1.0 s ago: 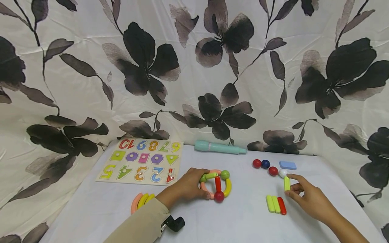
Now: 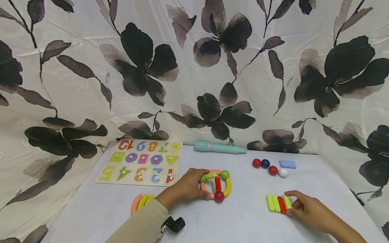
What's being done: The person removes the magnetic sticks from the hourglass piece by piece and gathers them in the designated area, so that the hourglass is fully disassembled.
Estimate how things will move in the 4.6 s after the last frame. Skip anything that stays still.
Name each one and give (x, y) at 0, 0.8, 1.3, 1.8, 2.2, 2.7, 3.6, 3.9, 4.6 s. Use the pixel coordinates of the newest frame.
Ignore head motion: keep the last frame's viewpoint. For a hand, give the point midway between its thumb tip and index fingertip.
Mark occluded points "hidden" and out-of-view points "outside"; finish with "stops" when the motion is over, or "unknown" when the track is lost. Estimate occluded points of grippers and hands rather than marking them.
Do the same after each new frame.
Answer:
red straight magnetic stick: (218, 184) (218, 184) (218, 184) (218, 184) (218, 184) (218, 185) (255, 178) (268, 180) (290, 190)
right hand: (278, 202) (266, 193) (230, 189) (214, 188) (214, 189) (214, 190) (249, 182) (261, 183) (283, 193)

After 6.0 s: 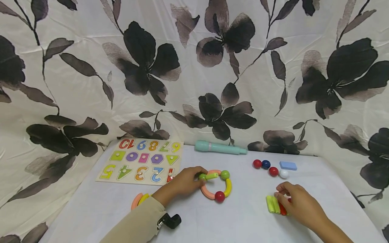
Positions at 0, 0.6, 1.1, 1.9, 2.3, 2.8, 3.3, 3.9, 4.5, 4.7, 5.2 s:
lime green straight magnetic stick: (212, 175) (212, 175) (212, 177) (223, 175) (246, 176) (270, 179) (291, 185) (305, 200) (300, 207) stops
right hand: (268, 193) (225, 178) (208, 177) (219, 176) (242, 177) (265, 180) (286, 187) (299, 202) (295, 212) (294, 212) (287, 200)

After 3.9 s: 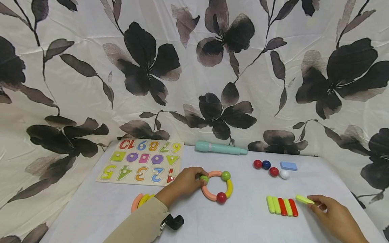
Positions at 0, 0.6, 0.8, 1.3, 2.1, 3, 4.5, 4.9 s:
lime green straight magnetic stick: (305, 200) (301, 206) stops
green magnetic ball: (204, 179) (204, 179) (204, 179) (204, 179) (204, 179) (198, 168) (198, 161) (200, 161)
left hand: (202, 178) (202, 178) (202, 178) (202, 178) (201, 179) (196, 167) (191, 160) (194, 171)
right hand: (300, 202) (295, 212) (294, 212) (288, 200) (219, 189) (219, 189) (219, 189) (222, 191)

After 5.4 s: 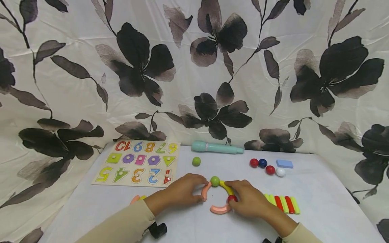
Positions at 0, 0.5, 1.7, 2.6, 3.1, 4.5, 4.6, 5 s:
pink curved magnetic stick: (205, 190) (205, 194) (173, 190) (137, 197) (125, 203) hidden hidden (128, 202)
green magnetic ball: (215, 181) (214, 182) (214, 183) (214, 183) (214, 183) (211, 184) (211, 184) (209, 188)
left hand: (201, 190) (203, 194) (172, 190) (138, 196) (126, 203) (173, 186) (180, 186) (203, 188)

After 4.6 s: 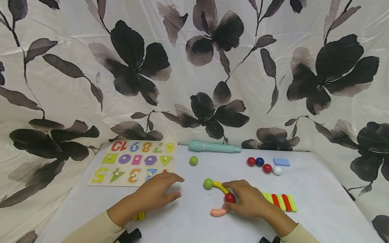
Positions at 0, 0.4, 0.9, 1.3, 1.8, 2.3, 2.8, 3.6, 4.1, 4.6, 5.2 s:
green magnetic ball: (208, 184) (206, 187) (207, 187) (207, 189) (196, 176) (187, 163) (185, 158) stops
pink curved magnetic stick: (219, 213) (220, 215) (221, 215) (221, 215) (221, 215) (221, 215) (221, 215) (221, 215) (222, 214) (202, 204) (204, 205)
red magnetic ball: (230, 198) (229, 199) (230, 199) (230, 199) (230, 199) (230, 199) (230, 199) (230, 199) (230, 199) (217, 206) (215, 207)
left hand: (177, 186) (200, 188) (206, 188) (205, 188) (193, 175) (183, 162) (181, 157) (181, 156) (180, 162) (196, 199) (204, 207)
right hand: (216, 195) (216, 196) (216, 196) (216, 196) (216, 196) (216, 196) (216, 196) (216, 195) (220, 197) (216, 202) (215, 202)

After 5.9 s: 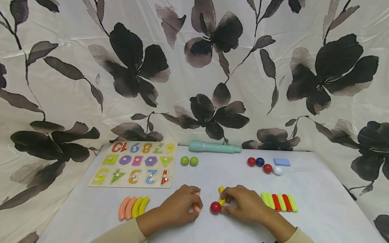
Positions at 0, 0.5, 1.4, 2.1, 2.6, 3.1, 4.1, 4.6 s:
pink curved magnetic stick: (197, 204) (175, 202) (149, 208) (149, 207) (148, 207) (148, 207) (148, 207) hidden
red magnetic ball: (216, 207) (216, 207) (216, 207) (216, 207) (216, 207) (215, 208) (213, 206) (199, 179)
left hand: (194, 210) (174, 202) (151, 206) (166, 203) (199, 212) (211, 208) (208, 207) (194, 179)

